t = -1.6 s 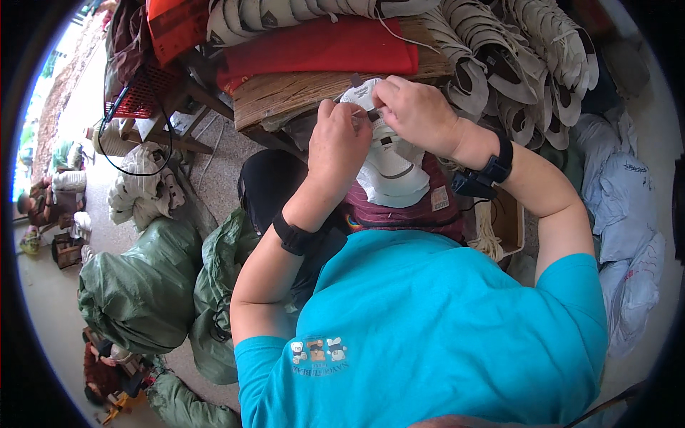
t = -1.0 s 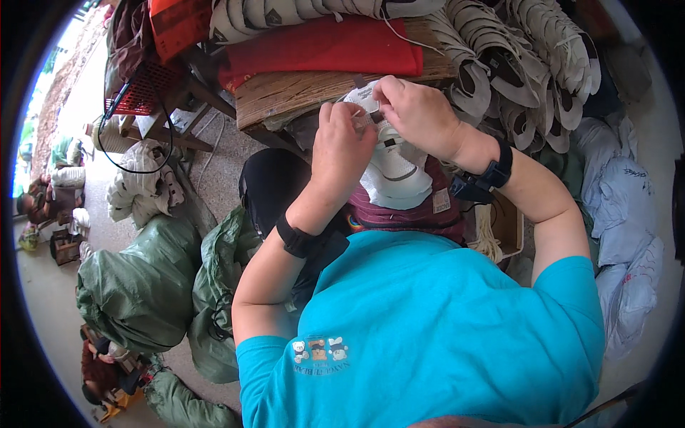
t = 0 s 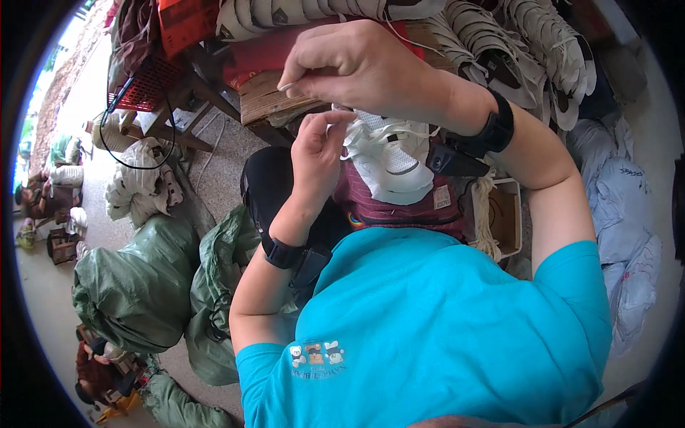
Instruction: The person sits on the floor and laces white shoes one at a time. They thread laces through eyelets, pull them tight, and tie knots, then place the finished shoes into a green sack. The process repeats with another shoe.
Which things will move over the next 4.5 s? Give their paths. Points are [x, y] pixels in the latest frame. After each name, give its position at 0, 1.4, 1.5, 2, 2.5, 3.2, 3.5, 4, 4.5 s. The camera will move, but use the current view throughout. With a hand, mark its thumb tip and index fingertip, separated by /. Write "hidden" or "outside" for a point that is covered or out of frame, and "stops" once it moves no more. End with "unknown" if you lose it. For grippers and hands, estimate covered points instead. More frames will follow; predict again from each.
white shoe upper: [387, 156] [390, 148] [391, 147] [393, 147] [395, 149] [393, 155] [394, 157] [386, 143] [389, 142]
white shoelace: [380, 131] [392, 127] [394, 126] [399, 123] [401, 124] [388, 130] [389, 134] [389, 129] [391, 127]
left hand: [345, 124]/[349, 116] [360, 124]/[361, 110] [360, 122]/[359, 108] [366, 118]/[361, 104] [373, 115]/[368, 101] [370, 120]/[370, 105] [372, 119]/[368, 117] [341, 122]/[333, 105] [292, 108]/[287, 104]
right hand: [299, 86]/[290, 81] [343, 48]/[334, 46] [343, 48]/[335, 45] [353, 38]/[345, 31] [355, 47]/[350, 34] [401, 111]/[400, 105] [399, 112]/[399, 105] [429, 72]/[434, 70] [481, 49]/[485, 58]

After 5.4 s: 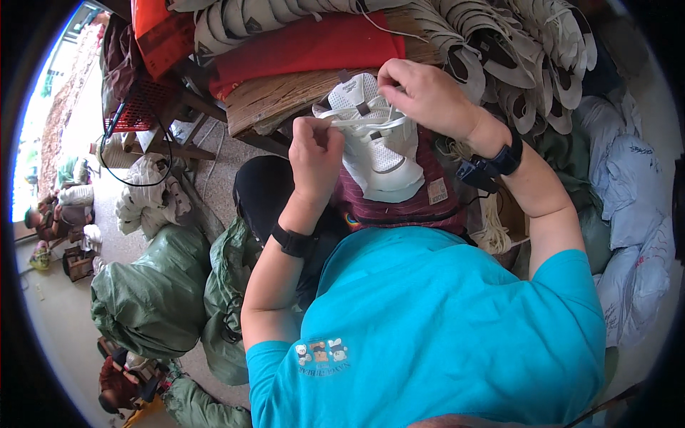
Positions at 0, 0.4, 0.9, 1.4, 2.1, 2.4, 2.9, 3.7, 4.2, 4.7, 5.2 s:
left hand: [334, 130]/[323, 126] [345, 134]/[333, 126] [338, 120]/[329, 113] [264, 124]/[258, 122] [277, 145]/[275, 144] [279, 157]/[280, 149] [245, 131]/[249, 118] [261, 143]/[265, 129] [222, 147]/[224, 134] [187, 179]/[186, 169] [311, 125]/[320, 119]
right hand: [386, 91]/[387, 82] [414, 63]/[407, 60] [416, 131]/[409, 114] [395, 100]/[397, 106] [411, 73]/[426, 84] [423, 87]/[428, 98] [429, 89]/[429, 94] [393, 74]/[396, 69] [442, 80]/[433, 96] [527, 78]/[514, 66] [431, 76]/[422, 69]

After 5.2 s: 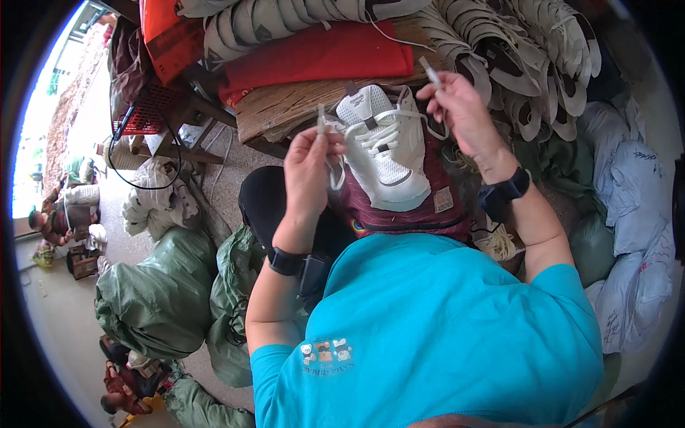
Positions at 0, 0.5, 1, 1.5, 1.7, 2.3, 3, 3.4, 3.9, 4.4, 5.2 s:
white shoe upper: [383, 150] [382, 151] [384, 149] [385, 151] [384, 151] [383, 152] [375, 162] [378, 151] [375, 158] [373, 163] [371, 166]
white shoelace: [377, 133] [377, 134] [379, 134] [379, 135] [377, 134] [379, 134] [360, 125] [370, 126] [369, 136] [356, 134] [353, 135]
left hand: [320, 134]/[329, 129] [339, 136]/[344, 149] [346, 134]/[339, 138] [345, 132]/[342, 121] [351, 130]/[345, 130] [346, 106]/[354, 116] [293, 51]/[328, 50] [255, 89]/[274, 77] [292, 58]/[308, 37] [280, 67]/[289, 43] [280, 107]/[289, 101]
right hand: [437, 86]/[429, 79] [412, 113]/[409, 120] [408, 111]/[416, 118] [412, 113]/[405, 99] [410, 112]/[407, 100] [392, 106]/[402, 100] [326, 77]/[306, 100] [364, 51]/[345, 60] [355, 89]/[338, 68] [368, 121]/[346, 108] [373, 131]/[377, 123]

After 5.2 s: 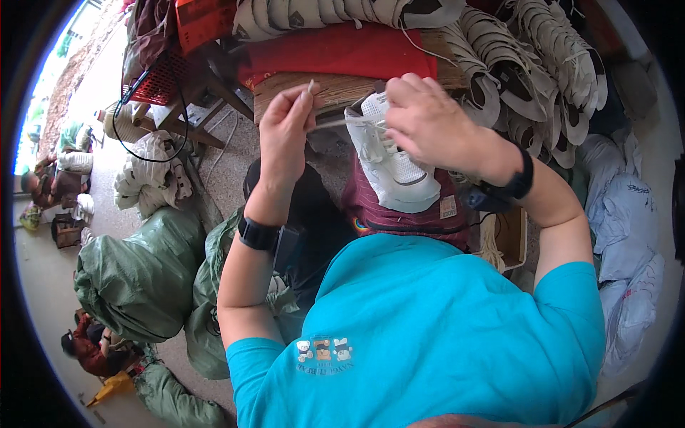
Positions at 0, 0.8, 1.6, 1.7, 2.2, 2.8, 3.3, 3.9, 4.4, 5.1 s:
white shoe upper: [391, 163] [400, 152] [403, 148] [401, 149] [406, 157] [410, 157] [400, 147] [449, 217] outside outside
white shoelace: [375, 131] [398, 129] [398, 129] [396, 129] [405, 127] [403, 135] [391, 123] hidden hidden hidden
left hand: [308, 92]/[316, 88] [348, 128]/[339, 131] [359, 117]/[350, 116] [361, 113]/[351, 118] [392, 100]/[393, 90] [400, 103]/[403, 97] [346, 101]/[346, 100] [433, 157]/[427, 147] [367, 14]/[364, 8] outside
right hand: [395, 130]/[400, 124] [481, 69]/[468, 62] [432, 108]/[429, 97] [430, 109]/[422, 93] [421, 100]/[417, 99] [431, 89]/[420, 90] [413, 84]/[392, 100] [450, 128]/[404, 159] outside outside

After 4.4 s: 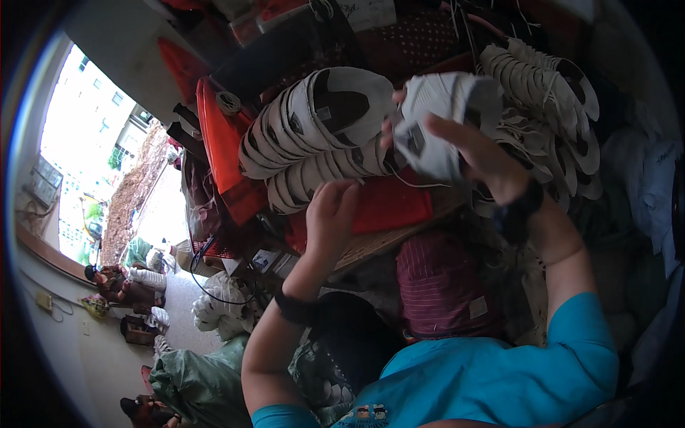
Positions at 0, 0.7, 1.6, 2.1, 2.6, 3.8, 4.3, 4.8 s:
white shoe upper: [444, 120] [412, 109] [381, 62] [351, 81] [367, 71] [362, 87] [370, 81] [372, 84]
white shoelace: hidden hidden hidden hidden hidden [401, 117] [392, 130] [389, 141]
left hand: [353, 189]/[351, 181] [358, 124]/[354, 116] [385, 189]/[393, 166] [374, 164]/[377, 150] [370, 136]/[375, 117] [383, 118]/[382, 112] [384, 134]/[383, 135] [378, 135]/[382, 134]
right hand: [430, 115]/[391, 110] [385, 88]/[373, 102] [324, 95]/[341, 101] [321, 85]/[317, 101] [312, 102]/[336, 105] [387, 161]/[387, 156] [386, 110]/[382, 108] [393, 122]/[385, 122]

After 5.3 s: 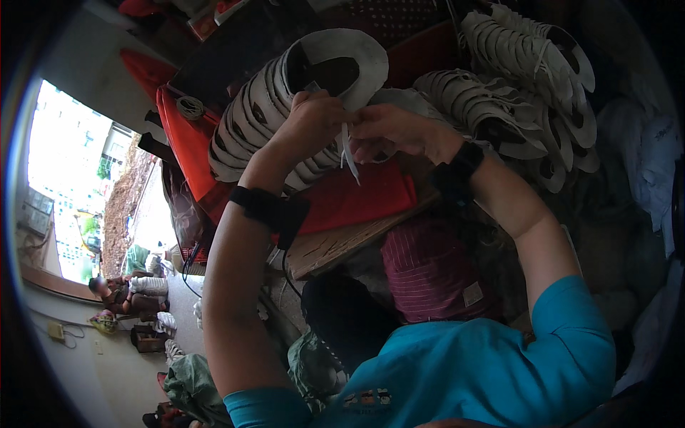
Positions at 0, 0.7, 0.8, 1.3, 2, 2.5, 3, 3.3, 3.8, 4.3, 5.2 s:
white shoe upper: [338, 68] [340, 67] [341, 66] [342, 66] [344, 83] [342, 91] [357, 97] [311, 63] [343, 78] [353, 79] hidden
stack of nested white shoe uppers: [273, 107] [275, 105] [274, 104] [275, 104] [288, 106] [282, 111] [291, 116] [264, 99] [285, 104] [295, 105] [268, 103]
white shoelace: [347, 148] [350, 143] [354, 138] [360, 126] [307, 151] [309, 154] [322, 159] [264, 141] [279, 166] [299, 158] [483, 55]
left hand: [337, 127]/[353, 123] [340, 128]/[358, 118] [341, 127]/[356, 119] [342, 122]/[344, 130] [217, 168]/[232, 195] [270, 141]/[271, 168] [300, 176]/[287, 179] [222, 177]/[212, 181] [235, 209]/[228, 217] [243, 208]/[242, 210] [458, 49]/[469, 56]
right hand: [356, 130]/[350, 135] [350, 128]/[345, 129] [348, 129]/[343, 129] [356, 138]/[357, 132] [400, 110]/[402, 113] [389, 98]/[384, 117] [371, 145]/[370, 142] [358, 94]/[352, 87] [387, 108]/[385, 104] [396, 107]/[399, 106] [354, 91]/[358, 91]

